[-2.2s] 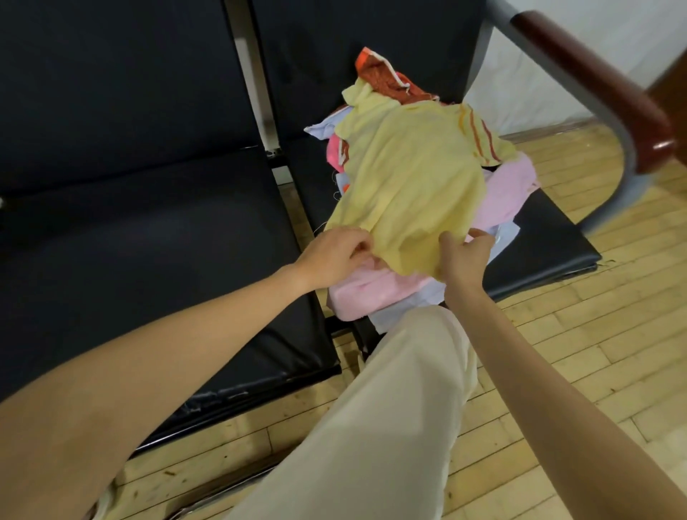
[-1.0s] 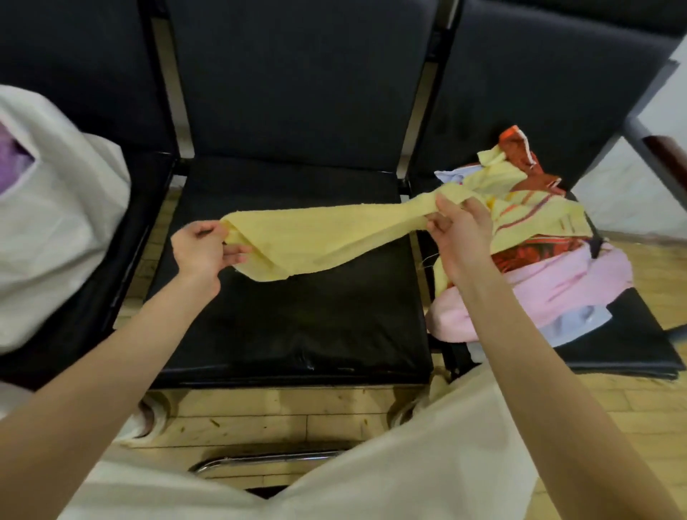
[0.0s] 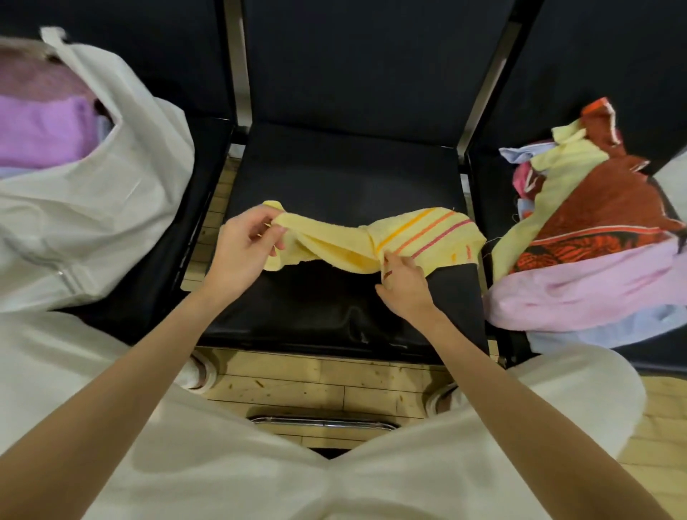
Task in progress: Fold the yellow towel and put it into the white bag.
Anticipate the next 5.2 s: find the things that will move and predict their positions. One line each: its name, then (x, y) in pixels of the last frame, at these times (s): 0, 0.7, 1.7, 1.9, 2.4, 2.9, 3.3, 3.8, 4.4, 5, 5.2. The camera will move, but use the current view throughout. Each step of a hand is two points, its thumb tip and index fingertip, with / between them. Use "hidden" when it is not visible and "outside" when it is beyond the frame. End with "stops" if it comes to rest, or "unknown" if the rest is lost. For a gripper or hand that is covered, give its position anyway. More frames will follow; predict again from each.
yellow towel with stripes: (365, 244) (343, 258) (342, 255) (349, 253) (342, 224) (329, 198) (327, 211) (320, 185) (307, 195) (317, 246) (321, 247)
left hand: (281, 225)/(291, 222) (230, 239)/(236, 242) (335, 289)/(320, 269) (321, 267)/(308, 278) (292, 143)/(310, 151) (292, 45)/(306, 55) (291, 95)/(290, 91) (298, 99)/(310, 105) (226, 67)/(237, 68) (209, 238)/(210, 243) (216, 232)/(212, 238)
right hand: (379, 283)/(385, 257) (398, 256)/(404, 235) (414, 244)/(411, 245) (434, 236)/(433, 235) (419, 247)/(417, 237) (401, 237)/(392, 243) (375, 245)/(377, 240) (284, 190)/(306, 203) (360, 200)/(364, 215) (396, 234)/(391, 232) (405, 227)/(399, 229)

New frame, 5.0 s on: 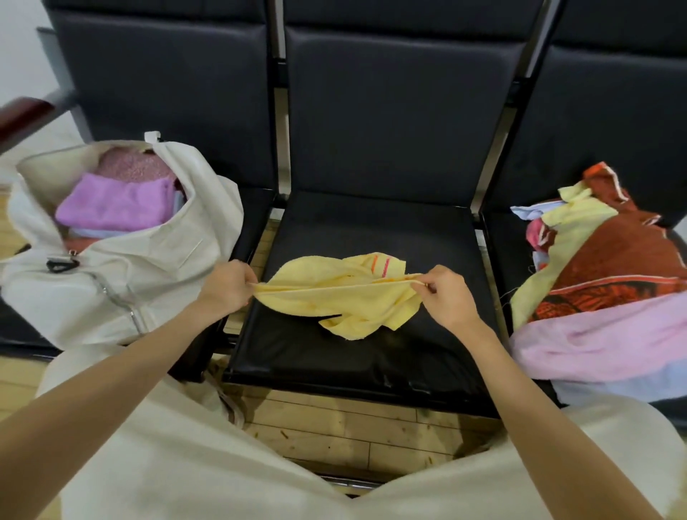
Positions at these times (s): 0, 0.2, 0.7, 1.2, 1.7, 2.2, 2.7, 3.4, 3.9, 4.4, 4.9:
yellow towel with stripes: (343, 293) (347, 294) (347, 221) (345, 188) (331, 213) (382, 146) (364, 237) (351, 293) (351, 292) (356, 285) (346, 283)
left hand: (253, 285)/(253, 289) (260, 280)/(255, 285) (222, 78)/(221, 90) (195, 50)/(201, 52) (186, 63)/(212, 82) (271, 56)/(281, 49) (266, 268)/(273, 264) (265, 346)/(262, 341) (397, 375)/(403, 355) (413, 336)/(409, 338) (398, 330)/(397, 336)
right hand: (414, 282)/(410, 280) (421, 276)/(417, 278) (464, 189)/(454, 183) (475, 149)/(462, 143) (476, 163)/(470, 147) (516, 94)/(502, 99) (454, 283)/(443, 278) (422, 370)/(416, 359) (453, 347)/(423, 360) (444, 325)/(448, 321) (431, 256)/(436, 258)

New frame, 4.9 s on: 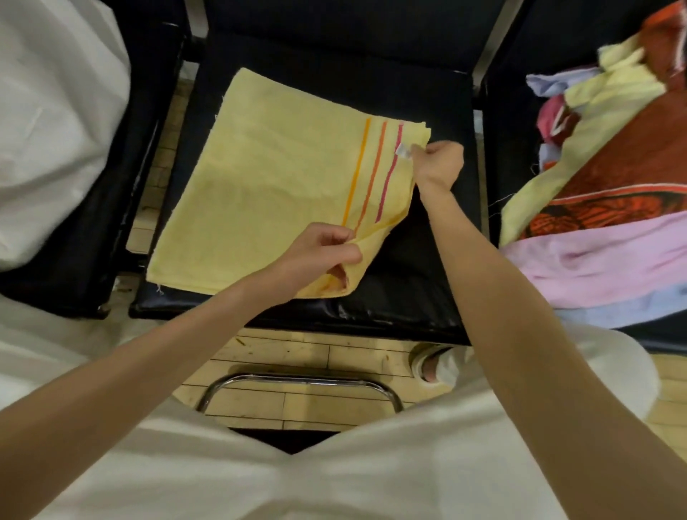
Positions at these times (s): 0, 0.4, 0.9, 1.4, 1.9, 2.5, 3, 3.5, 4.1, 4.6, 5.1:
yellow towel with stripes: (292, 188) (266, 188) (241, 199) (226, 189) (255, 192) (273, 220) (280, 206) (278, 206) (279, 209) (275, 265) (276, 247)
left hand: (358, 257)/(356, 266) (270, 252)/(271, 262) (190, 252)/(175, 273) (186, 267)/(192, 259) (207, 284)/(215, 274) (249, 290)/(250, 286) (235, 204)/(219, 188) (249, 243)/(254, 222) (242, 264)/(253, 246) (214, 235)/(225, 232) (224, 237)/(212, 192)
right hand: (412, 148)/(418, 151) (361, 92)/(366, 99) (240, 85)/(247, 87) (267, 218)/(264, 213) (283, 297)/(276, 289) (336, 269)/(338, 279) (339, 210)/(339, 206) (321, 232)/(316, 220) (331, 278)/(329, 273) (330, 232)/(318, 252) (319, 239)/(327, 234)

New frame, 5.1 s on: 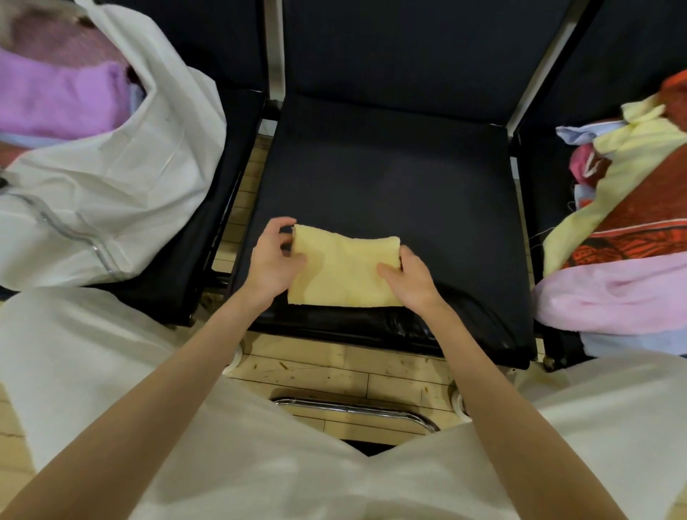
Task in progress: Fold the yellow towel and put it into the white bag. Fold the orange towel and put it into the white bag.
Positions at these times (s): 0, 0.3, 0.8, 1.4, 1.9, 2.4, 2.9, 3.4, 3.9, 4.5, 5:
yellow towel with stripes: (343, 268) (343, 268) (330, 256) (140, 137) (33, 10) (66, 28) (50, 23) (70, 32) (68, 29) (72, 39) (72, 39)
left hand: (302, 257)/(294, 220) (305, 260)/(290, 253) (301, 245)/(287, 263) (42, 111)/(37, 119) outside outside outside outside outside (204, 60)/(190, 17) (508, 145)/(519, 100)
right hand: (381, 262)/(386, 258) (376, 260)/(398, 260) (355, 237)/(380, 251) (167, 120)/(188, 108) outside (97, 14)/outside (84, 14)/outside (26, 58)/(19, 38) (49, 69)/(49, 55) (302, 75)/(299, 30) (614, 198)/(648, 152)

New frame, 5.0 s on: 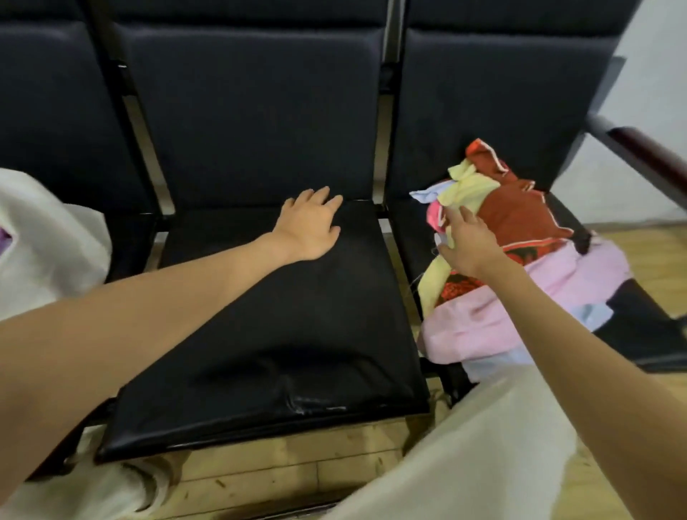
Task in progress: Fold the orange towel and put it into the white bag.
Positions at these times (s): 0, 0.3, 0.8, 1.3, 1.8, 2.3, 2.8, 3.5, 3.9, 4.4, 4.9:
orange towel with leaf pattern: (513, 220) (513, 220) (495, 239) (496, 199) (401, 231) (342, 304) (352, 293) (333, 298) (328, 281) (310, 309) (303, 316)
left hand: (337, 225)/(338, 190) (445, 254)/(445, 228) (498, 237)/(482, 237) (532, 124)/(543, 125) (343, 179)/(354, 188) (239, 304)/(243, 305) (337, 258)/(318, 269) (285, 226)/(285, 227) (236, 226)/(239, 227) (206, 345)/(204, 354) (273, 231)/(261, 235)
right hand: (439, 245)/(450, 206) (520, 268)/(532, 251) (561, 306)/(564, 300) (576, 219)/(570, 219) (446, 219)/(446, 207) (333, 319)/(340, 323) (320, 321)/(309, 311) (354, 359)/(358, 356) (384, 265)/(381, 265) (345, 269)/(342, 271) (329, 265)/(328, 264)

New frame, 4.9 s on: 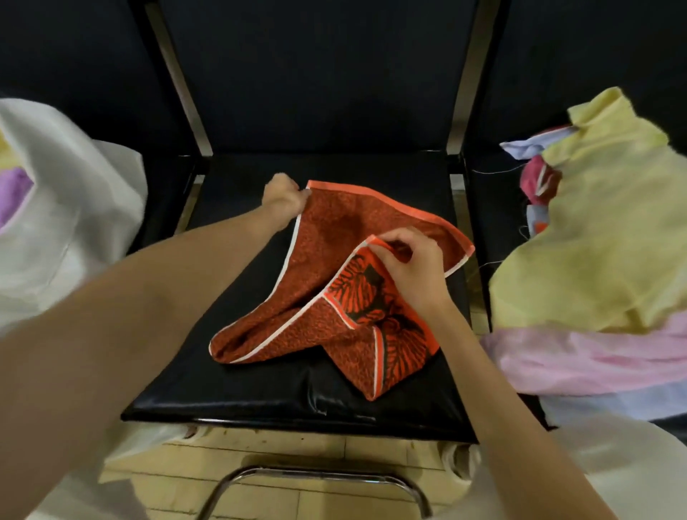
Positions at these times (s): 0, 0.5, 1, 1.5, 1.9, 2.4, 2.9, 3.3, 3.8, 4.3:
orange towel with leaf pattern: (343, 284) (344, 280) (343, 286) (339, 295) (337, 300) (284, 299) (83, 139) (99, 195) (123, 165) (217, 83)
left hand: (312, 188)/(299, 190) (357, 191)/(359, 183) (367, 217)/(378, 210) (258, 280)/(264, 278) (221, 347)/(225, 338) (119, 240)/(106, 247) outside outside outside outside
right hand: (373, 244)/(372, 242) (374, 230)/(377, 227) (381, 223)/(383, 197) (377, 224)/(373, 216) (377, 246)/(376, 239) (426, 211)/(414, 206) outside (380, 26)/(365, 43) (341, 84)/(320, 111) outside

